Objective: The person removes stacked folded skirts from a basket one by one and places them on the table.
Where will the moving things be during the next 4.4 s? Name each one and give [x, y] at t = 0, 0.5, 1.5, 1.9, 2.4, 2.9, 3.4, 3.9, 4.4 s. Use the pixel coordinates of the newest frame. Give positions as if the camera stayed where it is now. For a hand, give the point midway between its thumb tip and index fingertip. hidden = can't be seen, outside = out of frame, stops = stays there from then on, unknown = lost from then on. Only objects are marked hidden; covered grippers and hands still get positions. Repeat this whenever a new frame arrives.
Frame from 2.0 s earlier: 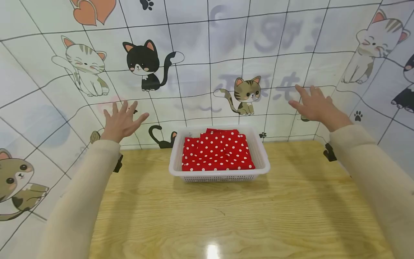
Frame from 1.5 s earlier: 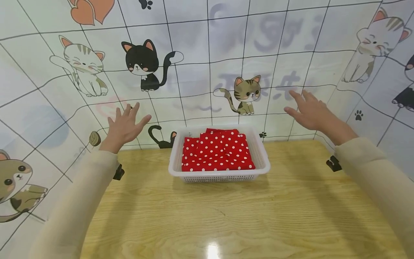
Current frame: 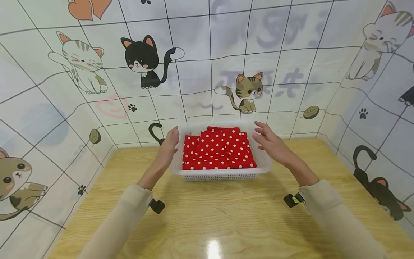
left hand: [180, 129] [183, 132] [201, 139] [195, 140] [199, 146] [198, 145] [204, 151] [199, 147] [197, 141]
right hand: [256, 129] [250, 133] [246, 141] [239, 143] [245, 136] [248, 138] [246, 140] stops

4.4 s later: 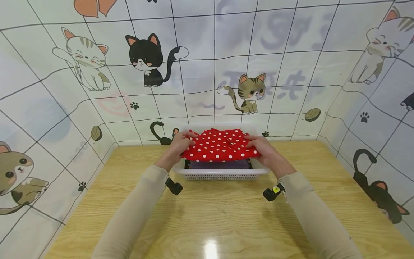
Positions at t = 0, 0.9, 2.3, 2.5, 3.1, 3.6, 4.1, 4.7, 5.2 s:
red polka-dot skirt: [219, 145] [219, 150] [210, 141] [204, 141] [186, 148] [160, 152] [141, 154] [129, 162] [137, 166]
left hand: [199, 140] [205, 147] [189, 140] [183, 140] [162, 147] [139, 151] [123, 152] [117, 157] [119, 163]
right hand: [247, 141] [244, 144] [241, 133] [236, 135] [217, 143] [191, 146] [170, 147] [147, 163] [165, 167]

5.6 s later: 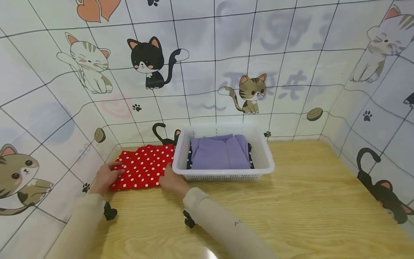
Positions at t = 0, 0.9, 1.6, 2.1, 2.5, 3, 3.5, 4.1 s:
left hand: [123, 167] [132, 169] [129, 158] [151, 141] [176, 139] [198, 142] [200, 144] [203, 145]
right hand: [168, 170] [162, 182] [156, 179] [186, 152] [223, 138] [246, 140] [245, 144] [244, 146]

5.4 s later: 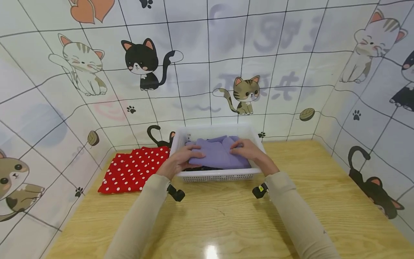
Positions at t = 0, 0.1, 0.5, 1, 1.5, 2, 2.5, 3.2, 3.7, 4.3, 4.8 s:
purple folded skirt: [217, 153] [217, 153] [217, 152] [215, 150] [215, 151] [215, 153] [214, 154] [215, 153] [215, 147] [215, 140] [221, 137]
left hand: [206, 151] [205, 151] [202, 146] [199, 142] [200, 142] [202, 145] [205, 149] [204, 149] [202, 143] [200, 138] [204, 135]
right hand: [233, 150] [233, 150] [234, 149] [237, 149] [232, 149] [232, 150] [230, 152] [231, 150] [232, 142] [234, 135] [240, 132]

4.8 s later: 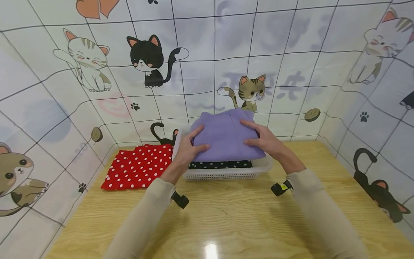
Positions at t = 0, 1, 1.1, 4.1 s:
purple folded skirt: [226, 137] [279, 134] [283, 135] [304, 159]
left hand: [209, 134] [256, 133] [260, 134] [300, 159]
right hand: [245, 131] [295, 127] [298, 127] unknown

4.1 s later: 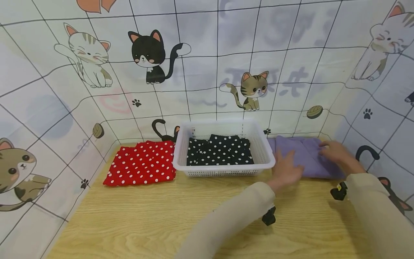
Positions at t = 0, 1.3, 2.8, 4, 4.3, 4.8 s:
left hand: [302, 156] [219, 121] [205, 143] [206, 145] [209, 148] [211, 153]

